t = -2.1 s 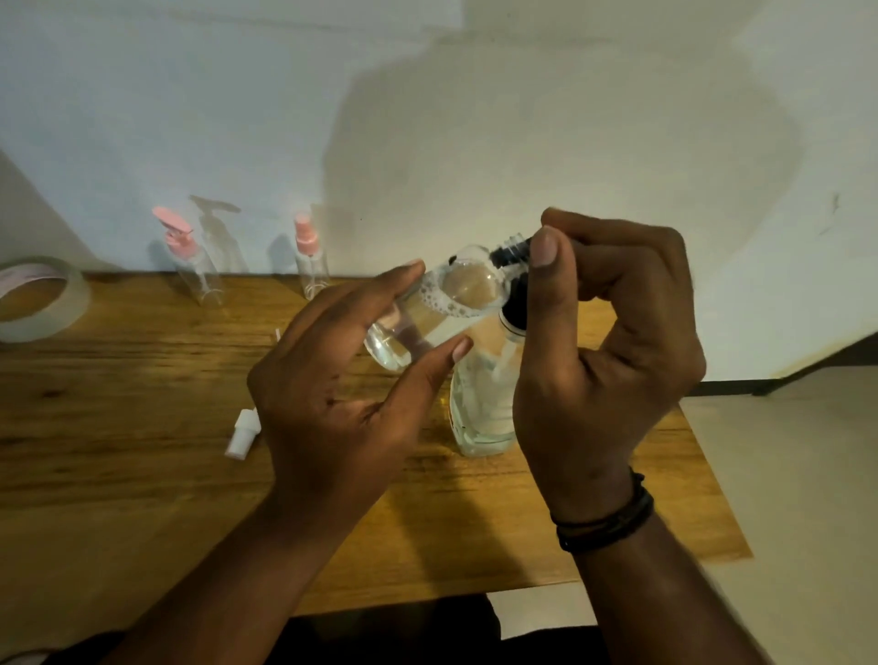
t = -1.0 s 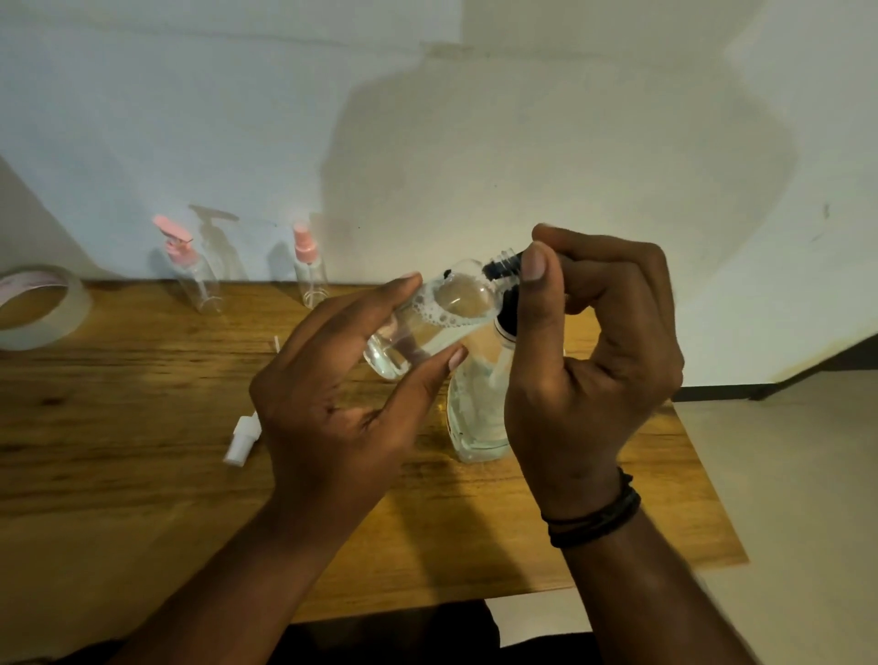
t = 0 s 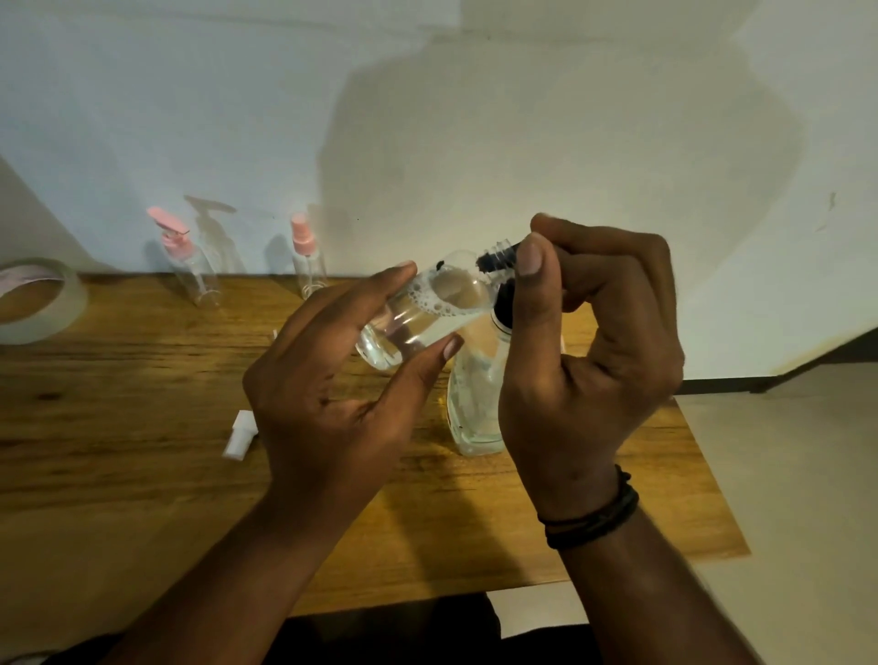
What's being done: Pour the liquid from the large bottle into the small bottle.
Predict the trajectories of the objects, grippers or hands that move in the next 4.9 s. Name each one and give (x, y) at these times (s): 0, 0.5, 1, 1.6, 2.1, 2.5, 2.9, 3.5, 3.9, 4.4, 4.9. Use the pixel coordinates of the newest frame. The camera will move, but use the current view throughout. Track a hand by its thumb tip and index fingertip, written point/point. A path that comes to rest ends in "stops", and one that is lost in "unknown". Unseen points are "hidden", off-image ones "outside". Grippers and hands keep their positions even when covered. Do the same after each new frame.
right hand: (552, 247)/(524, 275) (564, 244)/(555, 268) (565, 239)/(556, 264) (559, 243)/(548, 264) (555, 240)/(542, 265) (541, 251)/(531, 271) (544, 248)/(531, 272) (541, 243)/(526, 274) (532, 240)/(523, 264) (532, 244)/(523, 262) (531, 243)/(520, 270)

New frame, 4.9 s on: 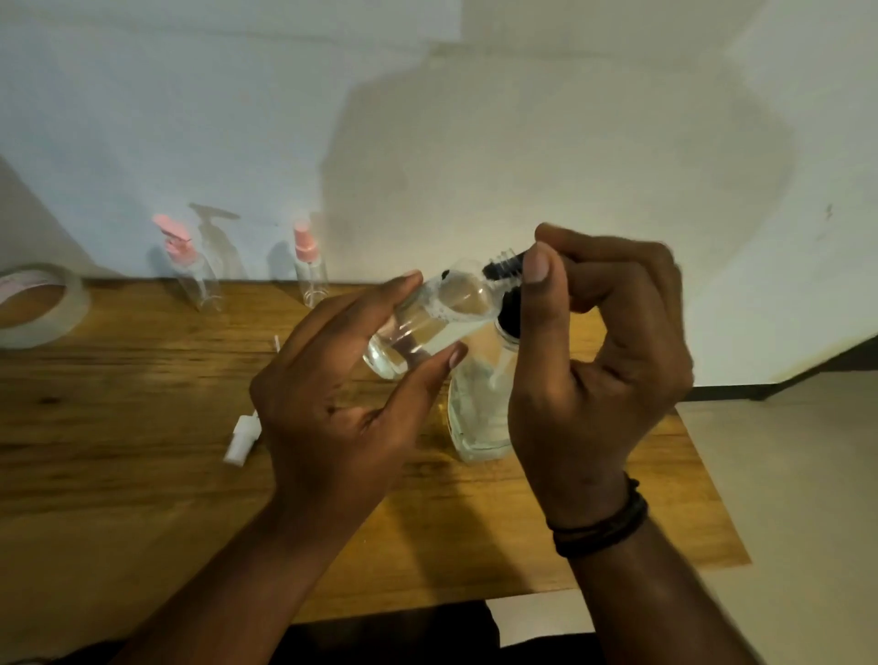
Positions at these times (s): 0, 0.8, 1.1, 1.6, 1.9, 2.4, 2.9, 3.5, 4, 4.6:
right hand: (555, 254)/(544, 281) (554, 255)/(543, 282) (569, 254)/(558, 280) (570, 258)/(558, 281) (573, 253)/(562, 281) (567, 254)/(553, 281) (565, 260)/(555, 280) (567, 260)/(541, 289) (566, 261)/(541, 289) (555, 259)/(535, 284)

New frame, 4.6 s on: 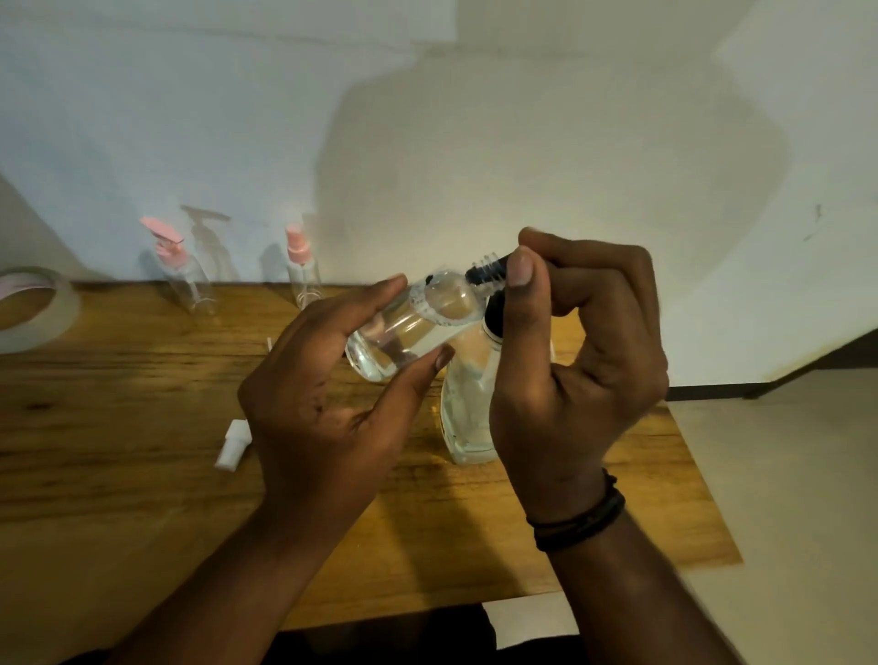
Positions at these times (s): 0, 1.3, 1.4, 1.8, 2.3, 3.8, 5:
small clear bottle: (414, 324) (407, 324) (409, 323) (405, 326) (414, 326) (407, 322) (397, 321)
left hand: (438, 338)/(382, 278) (432, 339)/(375, 277) (433, 342)/(377, 282) (432, 342)/(375, 279) (435, 343)/(383, 283) (428, 340)/(371, 277) (418, 341)/(362, 280)
right hand: (535, 260)/(516, 285) (529, 258)/(511, 287) (535, 256)/(519, 286) (527, 261)/(508, 287) (532, 263)/(519, 282) (521, 260)/(513, 281) (512, 266)/(497, 288)

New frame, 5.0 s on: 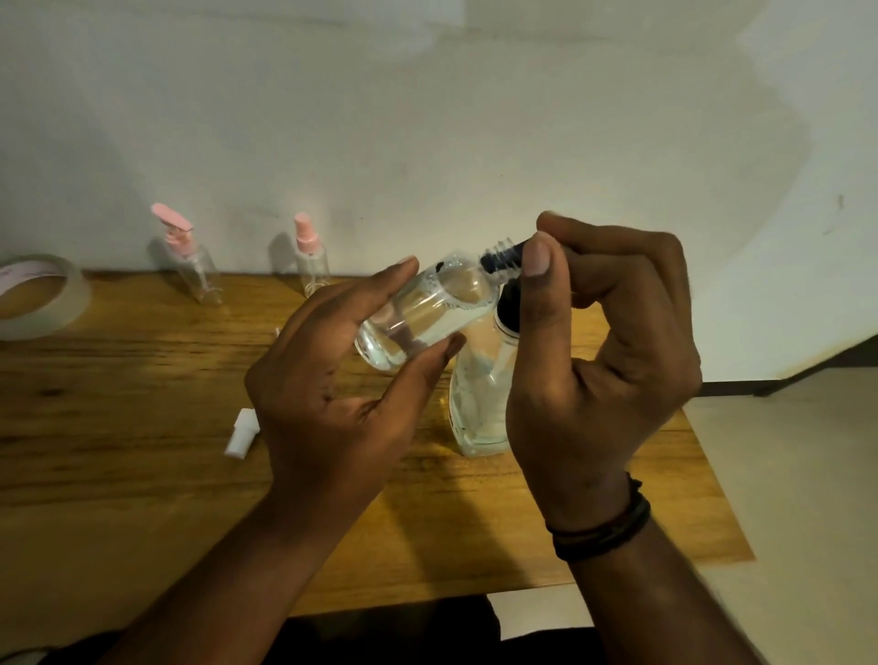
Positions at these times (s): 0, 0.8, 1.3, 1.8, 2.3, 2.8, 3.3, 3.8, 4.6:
right hand: (552, 250)/(536, 274) (558, 244)/(536, 271) (560, 245)/(544, 269) (559, 245)/(540, 273) (561, 248)/(535, 277) (556, 247)/(525, 281) (576, 247)/(552, 276) (569, 246)/(559, 280) (567, 246)/(538, 287)

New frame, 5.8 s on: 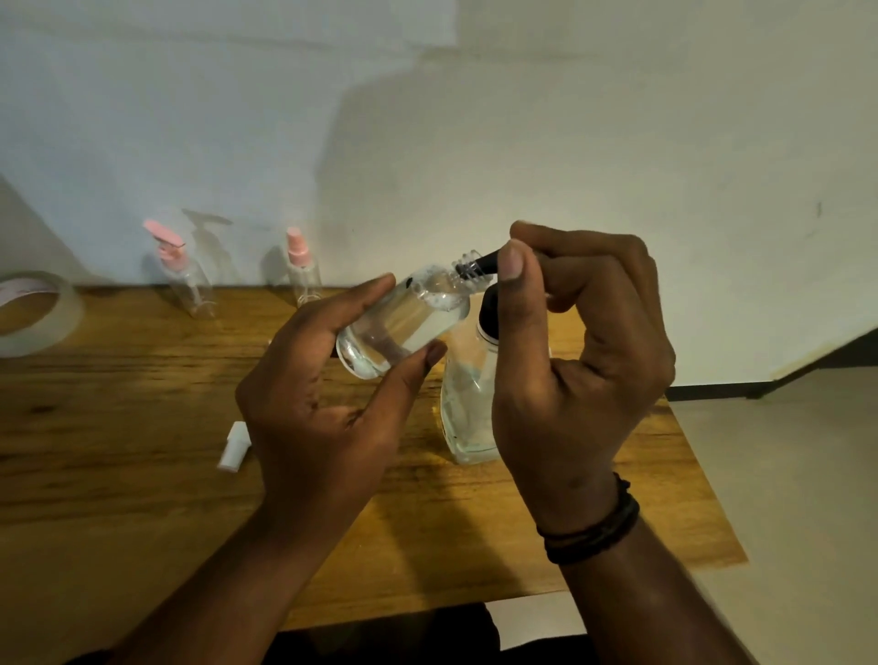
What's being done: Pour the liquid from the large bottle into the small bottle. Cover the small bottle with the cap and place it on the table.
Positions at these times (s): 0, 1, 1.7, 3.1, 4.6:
small clear bottle: (403, 321) (398, 317) (385, 323) (394, 327) (130, 301)
left hand: (431, 339)/(372, 281) (427, 339)/(366, 280) (414, 343)/(353, 285) (423, 352)/(369, 289) (186, 313)/(98, 276)
right hand: (536, 256)/(509, 287) (524, 260)/(499, 303) (503, 265)/(484, 301) (507, 262)/(502, 266) (235, 436)/(215, 446)

